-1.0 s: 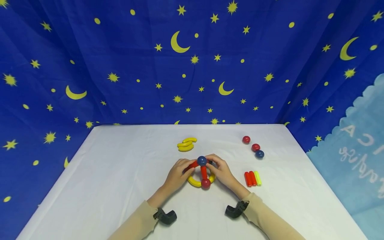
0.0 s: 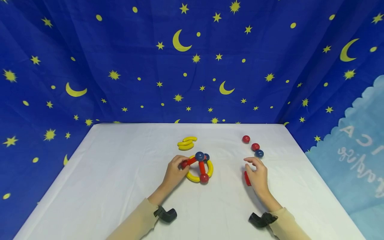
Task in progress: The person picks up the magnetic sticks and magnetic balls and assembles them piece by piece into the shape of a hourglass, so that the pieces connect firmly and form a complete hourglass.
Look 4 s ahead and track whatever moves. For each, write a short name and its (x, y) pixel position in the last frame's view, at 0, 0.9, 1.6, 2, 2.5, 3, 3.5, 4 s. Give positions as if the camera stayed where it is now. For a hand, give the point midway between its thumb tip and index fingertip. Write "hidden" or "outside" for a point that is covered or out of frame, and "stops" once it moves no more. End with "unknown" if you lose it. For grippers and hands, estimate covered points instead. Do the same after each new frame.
lime green magnetic stick: (258, 174) (258, 170) (206, 147) (202, 148) stops
red magnetic stick: (253, 177) (253, 177) (253, 177) (253, 177) (253, 177) (253, 177) (253, 176) (234, 156)
right hand: (244, 163) (255, 167) (205, 143) (200, 144) (222, 150) (249, 167) (251, 172) (233, 152)

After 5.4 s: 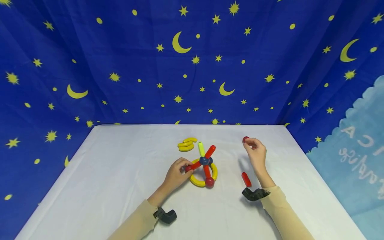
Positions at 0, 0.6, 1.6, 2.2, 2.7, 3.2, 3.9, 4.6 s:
blue magnetic ball: hidden (259, 154) (202, 136) (199, 137) (197, 139) (195, 141) stops
red magnetic ball: (256, 148) (256, 148) (256, 148) (256, 148) (255, 148) (255, 148) (221, 141) (212, 138)
left hand: (192, 168) (192, 168) (192, 167) (192, 139) (193, 135) (193, 138) stops
right hand: (244, 142) (256, 151) (200, 133) (199, 131) (237, 133) (254, 147) (221, 141) (211, 138)

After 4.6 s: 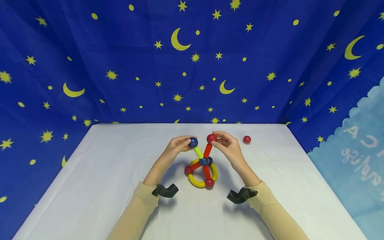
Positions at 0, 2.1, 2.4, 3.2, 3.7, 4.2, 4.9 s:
blue magnetic ball: (193, 142) (192, 145) (192, 146) (192, 146) (190, 148) stops
curved yellow magnetic stick: hidden hidden (195, 138) (197, 129) (199, 137) stops
right hand: (211, 138) (188, 139) (192, 138) (200, 129) (200, 137) (200, 137) (237, 165)

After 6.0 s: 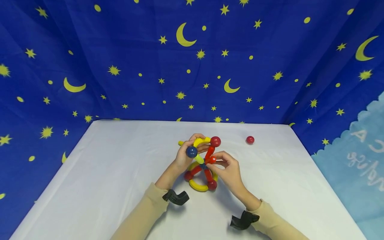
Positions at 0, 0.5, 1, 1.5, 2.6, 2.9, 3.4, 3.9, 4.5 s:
red magnetic stick: (196, 171) (196, 171) (195, 174) (194, 179) stops
lime green magnetic stick: (199, 159) (198, 160) (197, 163) (197, 167) stops
red magnetic stick: (210, 153) (210, 152) (206, 154) (203, 156) stops
blue magnetic ball: (191, 152) (191, 152) (189, 158) (188, 165) stops
red magnetic ball: (215, 141) (215, 142) (209, 141) (203, 143) stops
red magnetic ball: (250, 140) (250, 140) (250, 141) (220, 155) (215, 159) (215, 158) (215, 159) (216, 159) (218, 160)
curved yellow magnetic stick: (200, 141) (200, 141) (195, 143) (190, 148) stops
curved yellow magnetic stick: (181, 143) (181, 143) (181, 143) (181, 143) (181, 143) (183, 141) (211, 152) (223, 145) (218, 143)
left hand: (198, 140) (199, 138) (194, 140) (189, 145) stops
right hand: (208, 160) (244, 135) (245, 139) (216, 155) (187, 142) (183, 149) (205, 154) (218, 139) (212, 137)

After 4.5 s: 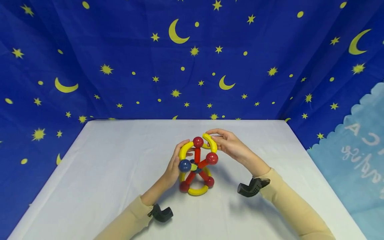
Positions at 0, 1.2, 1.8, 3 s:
red magnetic ball: (212, 159) (218, 162) stops
curved yellow magnetic stick: (206, 146) hidden (211, 140) (204, 169)
right hand: (208, 135) (204, 141) (213, 141) (203, 171)

